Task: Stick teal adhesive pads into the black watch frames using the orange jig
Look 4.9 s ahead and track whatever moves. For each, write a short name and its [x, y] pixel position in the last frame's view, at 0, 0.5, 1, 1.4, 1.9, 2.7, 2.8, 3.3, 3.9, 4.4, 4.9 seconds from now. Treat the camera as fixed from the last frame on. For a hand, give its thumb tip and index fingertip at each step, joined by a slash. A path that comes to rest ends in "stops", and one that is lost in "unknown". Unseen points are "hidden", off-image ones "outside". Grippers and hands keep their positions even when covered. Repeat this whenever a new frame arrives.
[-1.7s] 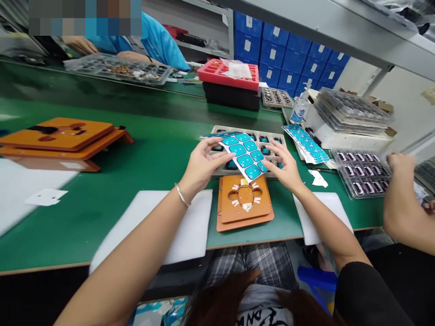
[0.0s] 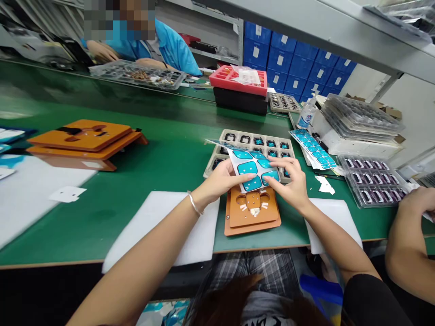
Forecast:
white backing sheet of teal pads: [249, 167] [249, 165] [228, 155] [193, 159] [187, 158] [187, 154] stops
black watch frame: [224, 150] [224, 150] [224, 150] [224, 150] [224, 150] [225, 146] [226, 148] [242, 159] [260, 175] [263, 182] [262, 181]
teal adhesive pad: [271, 177] [271, 172] [264, 190] [251, 198] stops
teal adhesive pad: [252, 184] [253, 182] [233, 177] [181, 176] [164, 177] stops
left hand: [259, 176]/[256, 161] [259, 177]/[254, 154] [240, 172]/[235, 140] [194, 168]/[185, 156] [180, 161]/[164, 160] [231, 154]/[224, 156] [229, 154]/[225, 155] [250, 167]/[248, 168] [257, 193]/[261, 161] [260, 200]/[260, 173] [249, 206]/[249, 181]
right hand: [263, 176]/[267, 166] [266, 175]/[275, 168] [268, 191]/[264, 192] [262, 198]/[250, 199] [259, 203]/[243, 195] [272, 181]/[266, 185] [278, 172]/[273, 175] [266, 176]/[264, 169] [265, 186]/[266, 172] [272, 190]/[264, 194] [264, 196]/[267, 189]

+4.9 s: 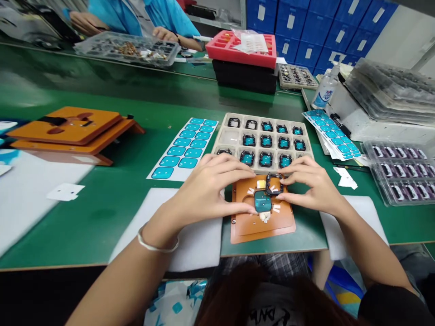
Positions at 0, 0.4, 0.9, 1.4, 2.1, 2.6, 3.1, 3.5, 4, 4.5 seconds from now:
black watch frame: [275, 185] [261, 196] [261, 198] [269, 202] [266, 199] [267, 201] [258, 189] [210, 131] [233, 137] [235, 140]
teal adhesive pad: [262, 201] [262, 201] [262, 201] [269, 202] [265, 198] [264, 199] [255, 186] [248, 170] [240, 153] [235, 140]
left hand: [259, 213]/[257, 178] [263, 215]/[260, 187] [261, 214]/[260, 191] [273, 231]/[282, 182] [270, 220]/[272, 185] [269, 217]/[274, 188] [258, 192]/[260, 171] [217, 138]/[215, 119] [237, 136]/[233, 131] unknown
right hand: [276, 198]/[280, 189] [266, 215]/[267, 201] [266, 216]/[270, 202] [271, 226]/[274, 191] [274, 217]/[283, 210] [272, 219]/[276, 193] [269, 200]/[268, 185] [272, 199]/[270, 188] [282, 191]/[277, 185] [281, 192]/[276, 188]

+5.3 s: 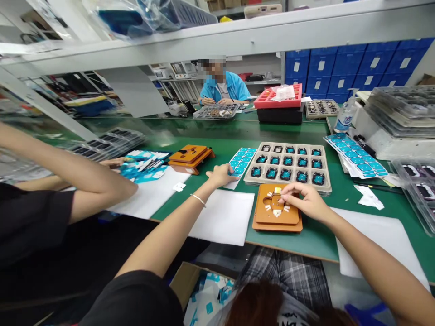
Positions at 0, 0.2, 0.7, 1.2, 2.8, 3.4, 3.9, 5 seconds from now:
black watch frame: [278, 149] [278, 149] [278, 149] [278, 149] [284, 192] [293, 200] [282, 207] [282, 207]
teal adhesive pad: hidden [233, 171] [274, 203] stops
left hand: [236, 173]/[231, 169] [240, 173]/[243, 165] [269, 198]/[272, 207] [262, 192]/[275, 202] [266, 197]/[276, 189] [275, 216]/[276, 210] [276, 211]/[275, 191] [275, 218]/[283, 191]
right hand: [281, 196]/[280, 196] [286, 190]/[286, 189] [290, 184]/[291, 183] [288, 186]/[289, 185] [281, 203]/[285, 194] [290, 205]/[288, 195] [276, 211]/[279, 200] [276, 216]/[276, 199]

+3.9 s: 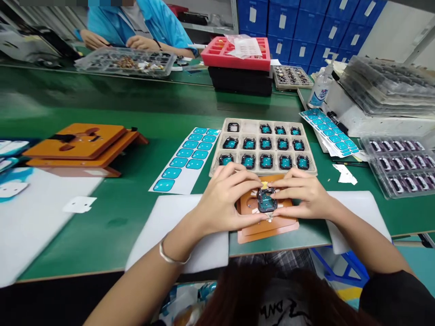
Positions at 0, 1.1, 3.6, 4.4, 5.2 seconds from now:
white backing sheet of teal pads: [186, 159] [186, 159] [186, 159] [188, 156] [177, 155]
black watch frame: [267, 201] [270, 205] [252, 131] stops
teal adhesive pad: [267, 205] [270, 206] [252, 131] stops
left hand: [268, 214]/[263, 188] [272, 227]/[278, 191] [201, 170]/[192, 147] [163, 195]/[164, 182] [164, 179]/[160, 173]
right hand: [271, 216]/[271, 200] [276, 228]/[271, 203] [269, 209]/[265, 207] [271, 208]/[267, 211] [271, 207]/[267, 211]

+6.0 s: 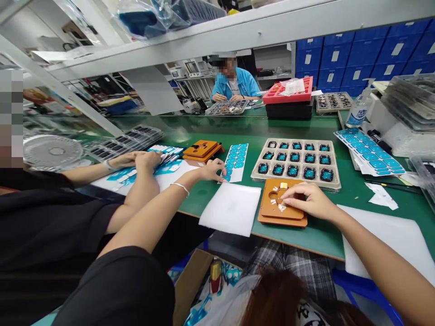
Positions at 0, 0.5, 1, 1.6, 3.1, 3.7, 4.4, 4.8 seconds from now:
black watch frame: [272, 144] [272, 144] [272, 144] [272, 144] [272, 144] [289, 180] [289, 189] [285, 189]
teal adhesive pad: [225, 177] [224, 176] [225, 176] [284, 196] stops
left hand: [224, 177]/[225, 171] [224, 177]/[226, 172] [229, 175]/[228, 172] [278, 197]/[285, 206] [279, 143]/[274, 146] [288, 186]/[287, 185] [283, 183]/[285, 177] [284, 192]/[287, 184]
right hand: [283, 200]/[280, 203] [283, 200]/[280, 203] [283, 201]/[280, 204] [321, 161]/[322, 160] [303, 170]/[302, 173] [287, 190]/[288, 175] [288, 184]/[299, 190] [286, 190]/[295, 188]

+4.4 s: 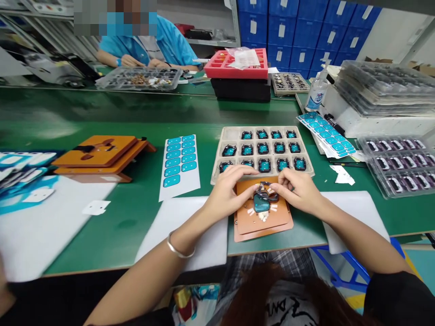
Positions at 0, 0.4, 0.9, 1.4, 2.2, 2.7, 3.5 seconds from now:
black watch frame: [268, 192] [275, 191] [275, 193] [258, 194] [252, 196] [256, 200] [224, 146]
teal adhesive pad: [262, 205] [262, 205] [262, 205] [262, 205] [260, 203] [265, 201] [226, 149]
left hand: [259, 185]/[259, 177] [264, 197]/[265, 186] [263, 189]/[262, 182] [266, 204]/[263, 180] [259, 213]/[257, 194] [269, 223]/[271, 186] [241, 155]/[230, 145]
right hand: [267, 186]/[279, 189] [264, 193]/[274, 189] [269, 201]/[266, 190] [270, 200]/[265, 189] [265, 211]/[264, 206] [266, 217]/[265, 187] [270, 199]/[268, 189]

